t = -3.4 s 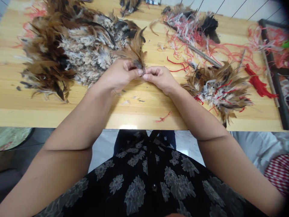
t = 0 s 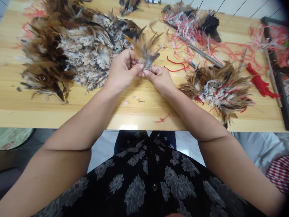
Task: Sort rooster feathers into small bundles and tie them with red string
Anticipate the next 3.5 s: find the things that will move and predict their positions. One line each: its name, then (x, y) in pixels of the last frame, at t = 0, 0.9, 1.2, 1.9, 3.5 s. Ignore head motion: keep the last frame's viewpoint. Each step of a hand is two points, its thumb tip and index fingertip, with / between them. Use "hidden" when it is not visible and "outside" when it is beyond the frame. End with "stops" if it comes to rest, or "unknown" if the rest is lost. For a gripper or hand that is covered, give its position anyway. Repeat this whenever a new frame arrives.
left hand: (150, 64)/(145, 62) (145, 59)/(134, 59) (104, 51)/(108, 51) (121, 84)/(118, 81) (152, 63)/(134, 65)
right hand: (131, 68)/(142, 77) (138, 66)/(148, 77) (141, 60)/(147, 74) (140, 64)/(145, 76) unknown

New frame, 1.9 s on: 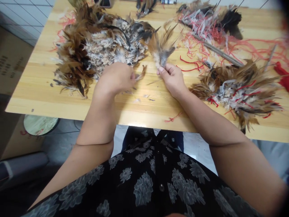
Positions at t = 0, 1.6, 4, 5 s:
small bundle of brown rooster feathers: (161, 51) (157, 54) (156, 54) (155, 54)
left hand: (134, 83)/(131, 81) (166, 62)/(147, 65) (155, 62)/(141, 58) (127, 34)/(117, 44)

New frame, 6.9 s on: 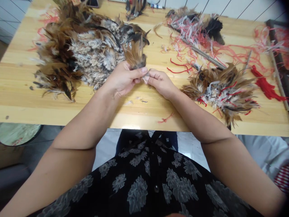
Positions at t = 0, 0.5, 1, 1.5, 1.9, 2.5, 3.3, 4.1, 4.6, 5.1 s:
small bundle of brown rooster feathers: (137, 57) (149, 53) (143, 58) (125, 41) (137, 51) (137, 50) (130, 48) (139, 61) (156, 37) (136, 45)
left hand: (154, 68)/(138, 70) (121, 42)/(112, 45) (155, 71)/(146, 69) (145, 56)/(133, 57) (150, 66)/(140, 70) (149, 65)/(143, 69) (149, 66)/(139, 70) (153, 81)/(144, 78) (143, 66)/(138, 63) (165, 41)/(159, 39)
right hand: (138, 77)/(147, 84) (144, 68)/(150, 76) (141, 74)/(150, 81) (133, 66)/(143, 80) (133, 72)/(142, 80) (133, 72)/(145, 82) (137, 64)/(143, 78) (137, 78)/(146, 85) (149, 56)/(153, 67) (133, 66)/(142, 72)

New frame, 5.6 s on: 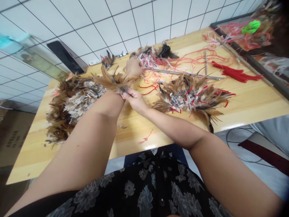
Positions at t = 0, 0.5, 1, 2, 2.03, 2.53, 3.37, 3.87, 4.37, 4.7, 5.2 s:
small bundle of brown rooster feathers: (116, 82) (117, 79) (111, 83) (129, 76) (130, 76) (118, 101) (117, 92) (117, 85) (111, 104) (120, 86) (117, 80)
short whitish tying string: hidden hidden hidden hidden hidden (122, 92) (127, 100) (127, 99) (127, 99) (126, 99) (125, 103)
left hand: (142, 67)/(140, 66) (125, 59)/(117, 60) (122, 90)/(119, 85) (110, 94)/(112, 97) (112, 96)/(114, 98) (110, 81)/(112, 83) (118, 99)/(123, 104) (122, 97)/(126, 99) (112, 98)/(122, 100) (118, 102)/(120, 105) (124, 101)/(124, 105)
right hand: (113, 95)/(121, 97) (118, 89)/(126, 95) (120, 94)/(125, 97) unknown

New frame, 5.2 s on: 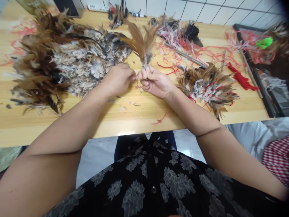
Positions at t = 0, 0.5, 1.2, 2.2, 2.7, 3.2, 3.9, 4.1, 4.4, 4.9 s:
small bundle of brown rooster feathers: (143, 45) (141, 52) (126, 58) (126, 67) (132, 59) (125, 66) (139, 49) (138, 50) (141, 53) (137, 52)
short whitish tying string: (137, 78) (147, 77) (141, 74) (139, 76) (146, 73) (138, 75) (142, 74) (139, 74) (139, 73) (138, 75)
left hand: (133, 77)/(132, 81) (139, 85)/(140, 91) (134, 72)/(134, 77) (133, 72)/(133, 77) (146, 81)/(142, 84) (130, 73)/(128, 76) (141, 75)/(138, 77) (139, 73)/(137, 74) (138, 73)/(140, 70) (140, 76)/(139, 73)
right hand: (136, 71)/(145, 75) (153, 66)/(149, 71) (135, 69)/(142, 79) (135, 73)/(141, 80) (145, 74)/(146, 78) (133, 73)/(140, 81) (138, 72)/(145, 76) (139, 74)/(144, 77) (138, 76)/(144, 80) (139, 74)/(145, 81)

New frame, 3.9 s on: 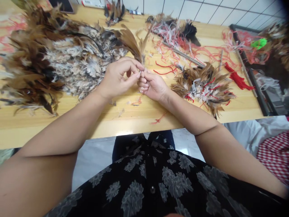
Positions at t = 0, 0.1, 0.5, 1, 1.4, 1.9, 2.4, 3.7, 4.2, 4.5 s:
small bundle of brown rooster feathers: (137, 47) (135, 49) (139, 52) (135, 51) (133, 52) (137, 52) (137, 51) (138, 49) (139, 50) (141, 53)
short whitish tying string: (140, 74) (137, 73) (137, 72) (136, 74) (131, 78) (139, 71) (139, 69) (138, 65) (139, 69) (140, 68)
left hand: (139, 75)/(136, 76) (137, 72)/(135, 73) (136, 72)/(137, 69) (137, 75)/(137, 72) (136, 76)/(133, 73) (136, 74)/(136, 69) (137, 76)/(136, 70) (136, 65)/(137, 64) (137, 67)/(138, 67) (138, 68)/(135, 65)
right hand: (135, 71)/(143, 75) (137, 73)/(142, 76) (136, 75)/(142, 79) (136, 73)/(142, 80) (133, 73)/(141, 81) (133, 71)/(140, 80) (133, 69)/(141, 79) (136, 64)/(141, 79) (136, 66)/(140, 79) (134, 70)/(140, 79)

